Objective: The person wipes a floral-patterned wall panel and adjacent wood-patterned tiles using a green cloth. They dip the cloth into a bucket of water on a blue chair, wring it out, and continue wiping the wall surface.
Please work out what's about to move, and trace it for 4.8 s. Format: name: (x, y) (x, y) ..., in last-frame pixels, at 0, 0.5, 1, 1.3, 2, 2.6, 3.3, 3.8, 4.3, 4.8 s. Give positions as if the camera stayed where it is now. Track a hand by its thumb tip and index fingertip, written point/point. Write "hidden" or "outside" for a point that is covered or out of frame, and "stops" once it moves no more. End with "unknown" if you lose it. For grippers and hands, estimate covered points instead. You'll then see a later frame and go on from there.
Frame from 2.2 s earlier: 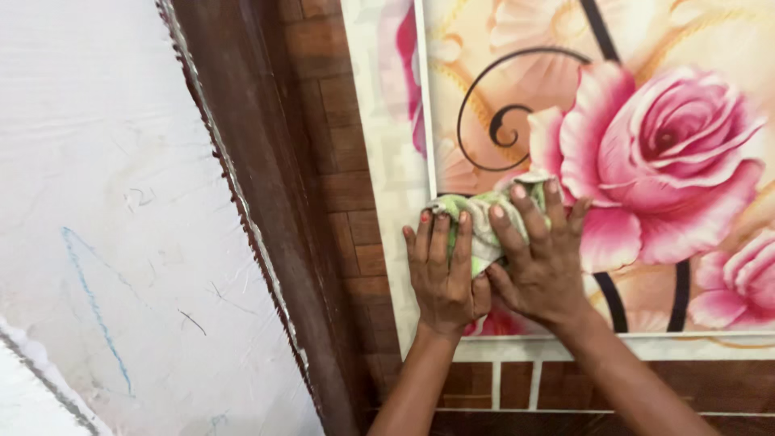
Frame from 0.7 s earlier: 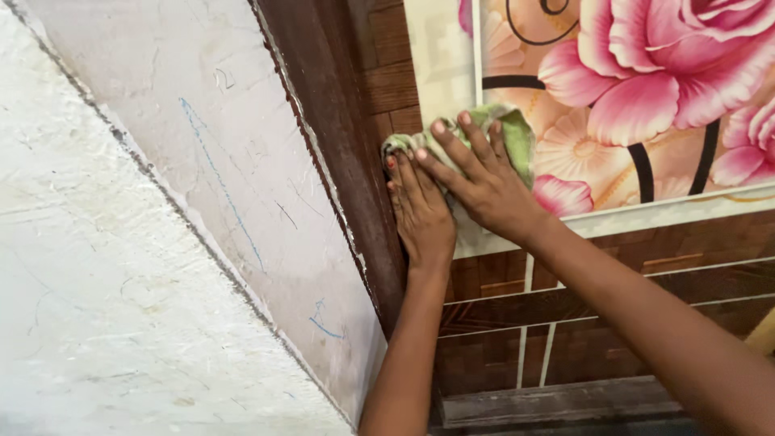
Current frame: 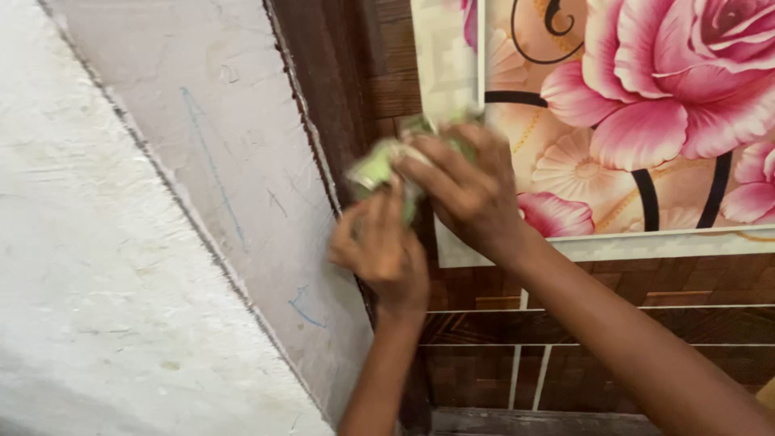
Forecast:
green and white cloth: (402, 161) (351, 167) (420, 234) (455, 174) (549, 190) (615, 148) (751, 171) outside outside outside
left hand: (391, 208)/(390, 186) (371, 232)/(347, 203) (443, 277)/(426, 249) (441, 214)/(422, 178) (536, 230)/(517, 179) (525, 165)/(504, 123) (525, 157)/(505, 116) (670, 185)/(665, 135) (703, 224)/(734, 176) (701, 222)/(731, 175)
right hand: (420, 175)/(404, 154) (336, 200)/(330, 169) (437, 243)/(417, 227) (444, 204)/(425, 174) (519, 231)/(544, 160) (565, 159)/(575, 125) (676, 184)/(722, 145) (745, 140)/outside (736, 181)/(767, 136) outside

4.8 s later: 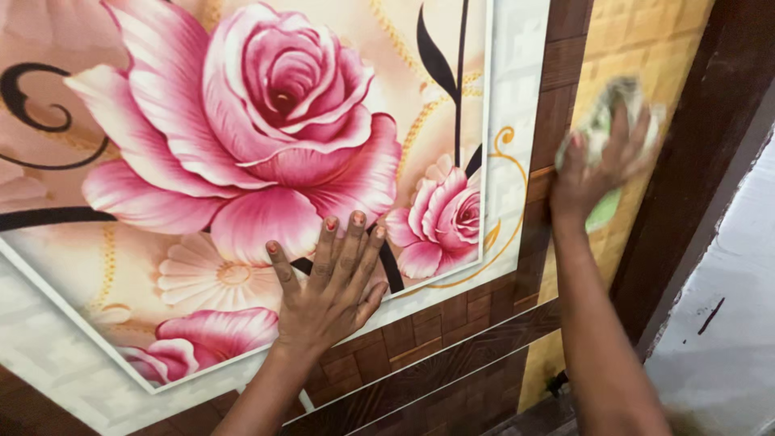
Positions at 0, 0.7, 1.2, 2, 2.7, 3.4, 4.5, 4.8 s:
green and white cloth: (612, 143) (533, 131) (617, 191) (421, 316) (451, 342) (332, 371) outside outside
left hand: (385, 278)/(380, 225) (386, 275)/(384, 224) (385, 272)/(381, 221) (381, 271)/(374, 226) (360, 290)/(352, 256) outside outside outside
right hand: (579, 135)/(621, 105) (474, 157)/(503, 100) (591, 192)/(629, 170) (375, 335)/(406, 304) (416, 345)/(460, 320) (281, 394)/(299, 361) outside outside

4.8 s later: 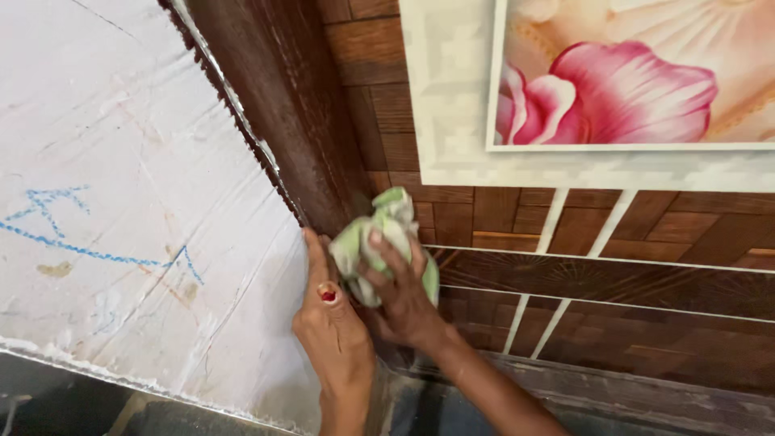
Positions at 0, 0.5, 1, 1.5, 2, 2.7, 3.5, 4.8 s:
green and white cloth: (381, 246) (412, 324) (418, 231) (450, 323) (527, 343) (470, 355) (433, 344) (469, 381)
left hand: (323, 281)/(310, 235) (340, 279)/(320, 232) (366, 266)/(334, 233) (439, 269)/(370, 239) (463, 262)/(434, 223) (457, 281)/(455, 252) (411, 379)/(410, 373) (427, 346)/(432, 342)
right hand: (366, 298)/(363, 270) (409, 360)/(398, 355) (397, 271)/(388, 251) (426, 351)/(415, 334) (520, 369)/(497, 353) (432, 366)/(426, 348) (428, 369)/(426, 331) (461, 394)/(446, 383)

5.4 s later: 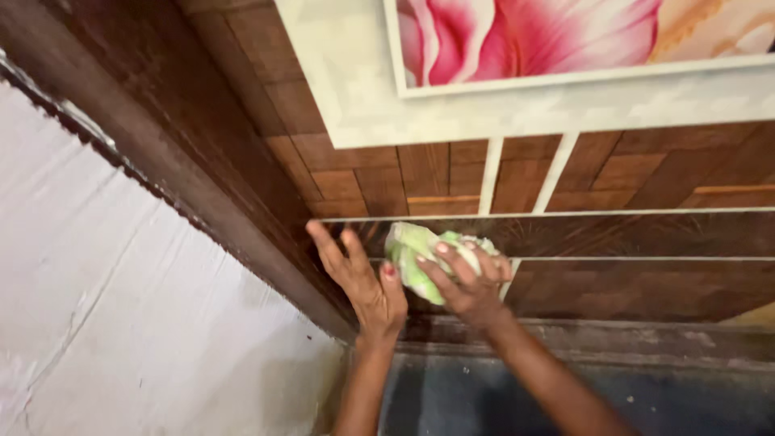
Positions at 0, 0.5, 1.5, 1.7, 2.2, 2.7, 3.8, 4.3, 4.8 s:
green and white cloth: (436, 260) (454, 314) (533, 284) (529, 292) (706, 237) (583, 260) (764, 259) outside outside
left hand: (387, 266)/(347, 234) (427, 260)/(365, 226) (499, 264)/(441, 215) (504, 262)/(443, 218) (508, 265)/(444, 219) (509, 266)/(445, 216) (602, 299)/(557, 232) (572, 292)/(552, 238) (574, 280)/(561, 236)
right hand: (432, 274)/(426, 268) (429, 336)/(409, 325) (526, 293)/(518, 283) (530, 296)/(521, 285) (659, 265)/(720, 233) (566, 260)/(575, 245) (704, 256)/outside outside outside

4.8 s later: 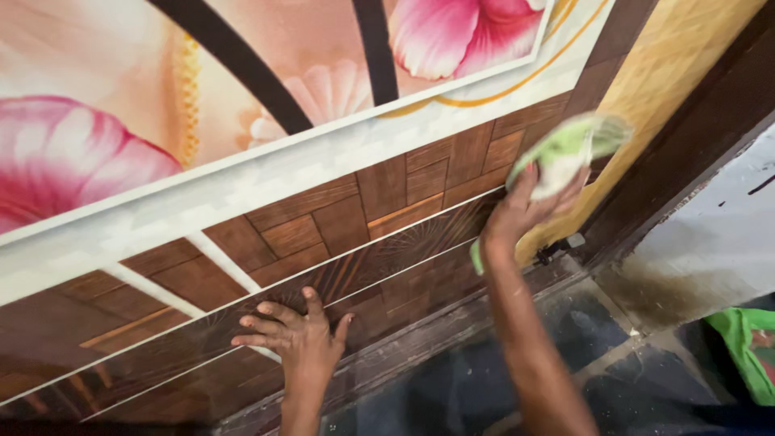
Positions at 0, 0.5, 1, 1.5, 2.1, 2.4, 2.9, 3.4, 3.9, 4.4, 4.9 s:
green and white cloth: (561, 157) (618, 161) (504, 175) (438, 198) (591, 112) (338, 240) (392, 178) (113, 354) outside outside outside
left hand: (351, 313)/(304, 288) (350, 312)/(304, 292) (351, 320)/(305, 286) (311, 320)/(203, 342) (318, 336)/(214, 328) (309, 338)/(204, 335) (235, 389)/(183, 355) outside outside outside outside
right hand: (527, 173)/(580, 175) (612, 161)/(612, 168) (467, 194)/(521, 195) (403, 211)/(440, 162) (557, 130)/(614, 125) (296, 275)/(336, 215) (346, 230)/(411, 178) (70, 365)/(35, 340) outside outside outside

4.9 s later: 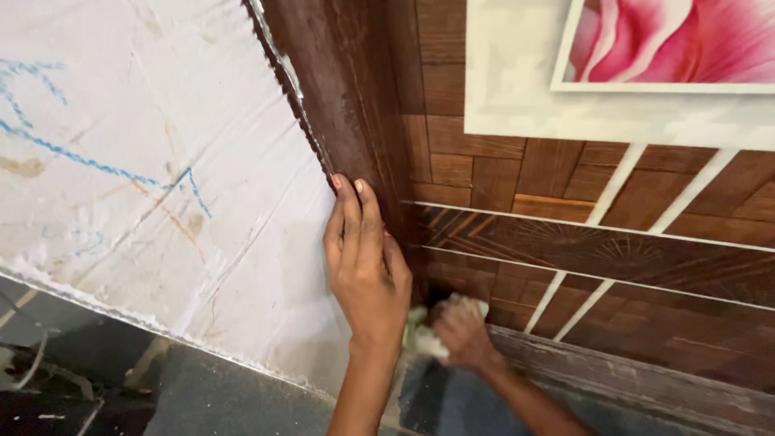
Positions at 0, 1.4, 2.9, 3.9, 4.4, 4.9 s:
green and white cloth: (436, 329) (565, 279) (687, 388) outside outside (546, 382)
left hand: (379, 232)/(362, 179) (555, 272)/(501, 204) (578, 354)/(590, 333) (575, 361)/(576, 364) (580, 357)/(580, 364) (559, 340)/(554, 333)
right hand: (431, 342)/(433, 323) (507, 270)/(514, 250) (668, 401)/(661, 366) outside outside (564, 356)/(565, 352)

